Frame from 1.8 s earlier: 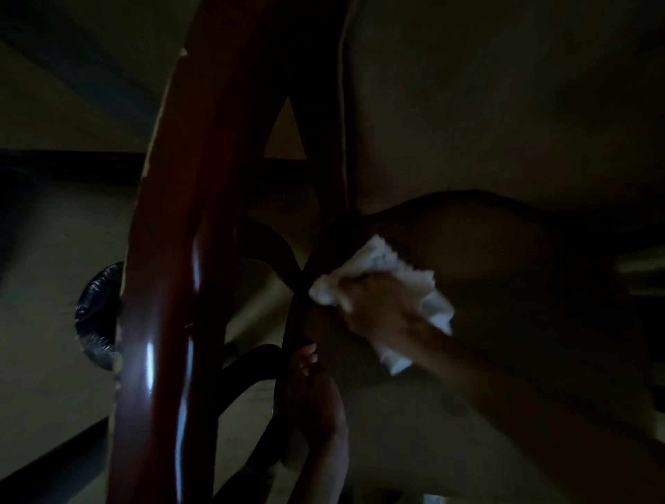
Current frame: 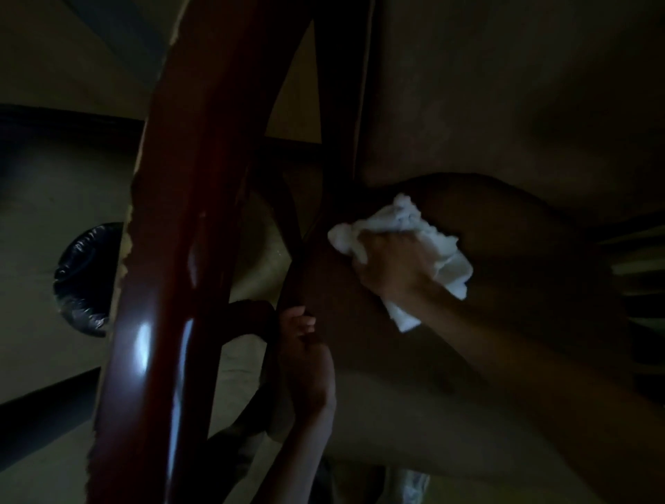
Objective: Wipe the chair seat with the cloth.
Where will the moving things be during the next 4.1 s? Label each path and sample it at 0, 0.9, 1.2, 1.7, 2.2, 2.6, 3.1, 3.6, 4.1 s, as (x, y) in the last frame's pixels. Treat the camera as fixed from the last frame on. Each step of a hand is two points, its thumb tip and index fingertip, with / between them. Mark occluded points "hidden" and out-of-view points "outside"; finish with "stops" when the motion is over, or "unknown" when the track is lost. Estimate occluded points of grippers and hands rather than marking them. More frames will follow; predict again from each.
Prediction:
white cloth with scalloped edge: (403, 256) (382, 385) (359, 427) (377, 408) (354, 445) (381, 415) (369, 401) (371, 426) (374, 429)
left hand: (304, 334)/(303, 308) (299, 358)/(313, 345) (300, 376)/(317, 358) (297, 360)/(301, 339) (296, 355)/(302, 338) (318, 377)/(330, 358) (270, 488)/(281, 482) (261, 482)/(274, 463) (276, 481)/(284, 458)
right hand: (356, 249)/(359, 235) (339, 411)/(349, 378) (320, 465)/(307, 441) (331, 440)/(329, 405) (304, 496)/(303, 460) (318, 429)/(325, 400) (320, 423)/(326, 394) (320, 458)/(322, 428) (329, 467)/(330, 434)

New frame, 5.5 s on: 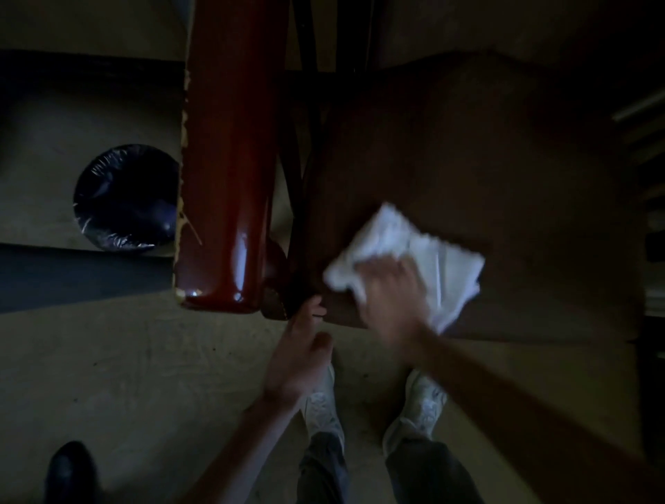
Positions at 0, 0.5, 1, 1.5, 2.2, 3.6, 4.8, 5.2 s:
white cloth with scalloped edge: (406, 267) (394, 242) (401, 217) (405, 198) (398, 277) outside (629, 310) (648, 272)
left hand: (320, 332)/(318, 292) (314, 340)/(307, 305) (314, 335)/(305, 297) (317, 333)/(307, 290) (326, 311)/(319, 280) outside (529, 319)/(525, 306) (524, 340)/(520, 313)
right hand: (362, 302)/(359, 280) (350, 262)/(349, 243) (363, 244)/(361, 235) (363, 197)/(361, 189) (351, 303)/(346, 281) outside (612, 341)/(594, 316) (625, 289)/(613, 278)

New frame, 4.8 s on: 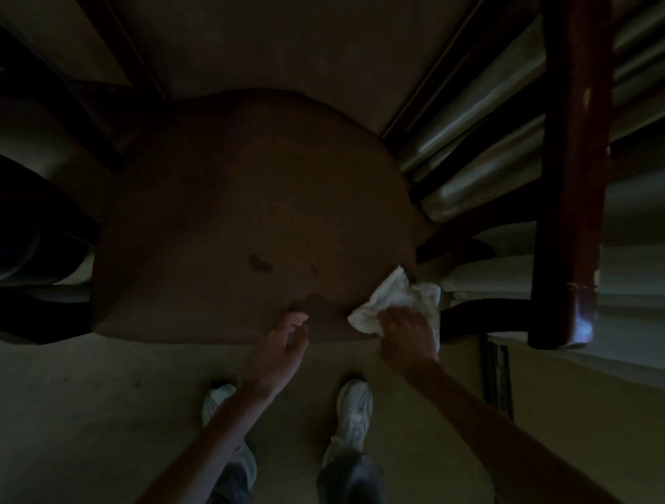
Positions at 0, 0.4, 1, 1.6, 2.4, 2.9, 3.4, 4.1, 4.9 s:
white cloth with scalloped edge: (400, 308) (416, 276) (402, 319) (415, 289) (413, 297) (419, 269) (423, 271) (419, 287) (415, 298)
left hand: (303, 323)/(308, 312) (306, 343)/(309, 319) (307, 340)/(308, 312) (312, 345)/(312, 315) (317, 333)/(321, 299) (320, 330)/(324, 295) (323, 324)/(324, 292) stops
right hand: (385, 335)/(380, 315) (399, 291)/(398, 282) (388, 347)/(379, 329) (400, 307)/(394, 292) (394, 321)/(391, 310) (397, 288)/(396, 271) (403, 285)/(402, 276) (398, 302)/(396, 292) (393, 318)/(391, 307)

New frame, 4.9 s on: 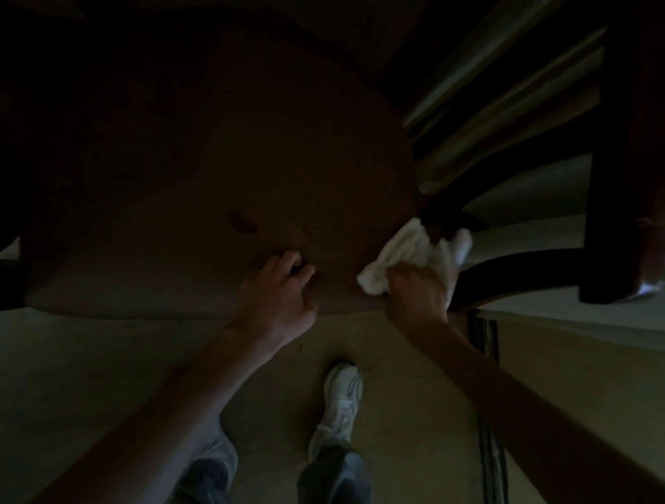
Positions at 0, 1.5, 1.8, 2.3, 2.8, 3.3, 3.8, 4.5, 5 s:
white cloth with scalloped edge: (417, 262) (414, 263) (423, 235) (426, 231) (438, 223) (418, 262) (405, 168) (425, 167) (653, 103)
left hand: (313, 289)/(314, 261) (317, 294)/(313, 260) (312, 297)/(309, 264) (316, 302)/(312, 263) (318, 307)/(316, 262) (316, 292)/(319, 269) (356, 146)/(363, 157) (371, 97)/(345, 93) unknown
right hand: (392, 284)/(389, 273) (397, 292)/(388, 275) (398, 254)/(400, 236) (399, 251)/(405, 233) (415, 235)/(416, 226) (398, 292)/(387, 262) (469, 106)/(426, 115) (472, 144)/(480, 153) outside/(475, 117)

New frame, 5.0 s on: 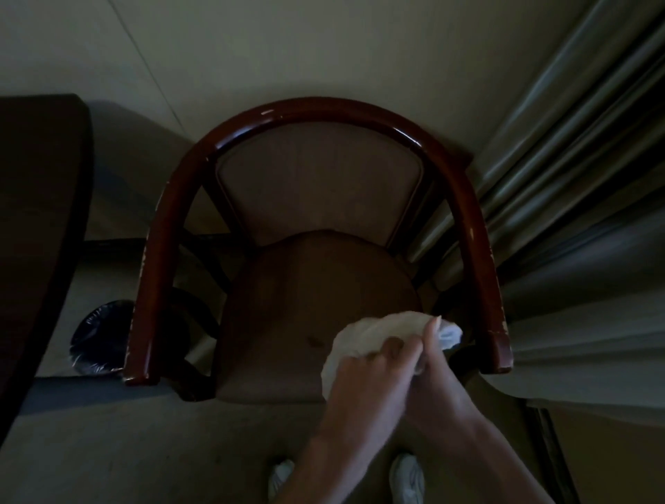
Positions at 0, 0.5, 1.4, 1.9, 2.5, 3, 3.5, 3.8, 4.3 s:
white cloth with scalloped edge: (379, 343) (388, 380) (389, 362) (371, 323) (384, 267) (275, 273) (261, 328) (350, 251) (269, 299)
left hand: (420, 367)/(426, 338) (348, 326)/(344, 313) (378, 348)/(367, 332) (355, 296)/(348, 287) (252, 319)/(241, 299) (224, 314)/(218, 294) (224, 306)/(224, 288) (227, 307)/(223, 286) (226, 298)/(223, 283)
right hand: (423, 316)/(369, 331) (416, 348)/(397, 332) (403, 352)/(385, 348) (371, 315)/(371, 296) (386, 278)/(391, 263) (255, 295)/(253, 268) (261, 339)/(252, 324) (354, 262)/(346, 248) (251, 321)/(247, 295)

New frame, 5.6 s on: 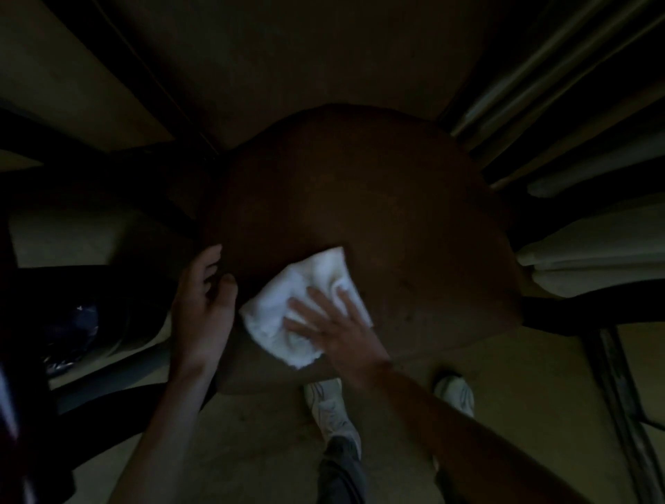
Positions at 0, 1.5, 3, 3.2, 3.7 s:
white cloth with scalloped edge: (306, 306) (481, 286) (387, 309) (315, 349) (406, 343)
left hand: (225, 276)/(217, 245) (310, 273)/(306, 242) (272, 305)/(272, 276) (243, 325)/(244, 297) (347, 294)/(314, 251)
right hand: (319, 339)/(287, 316) (495, 345)/(494, 306) (377, 357)/(371, 325) (311, 374)/(300, 347) (452, 269)/(418, 251)

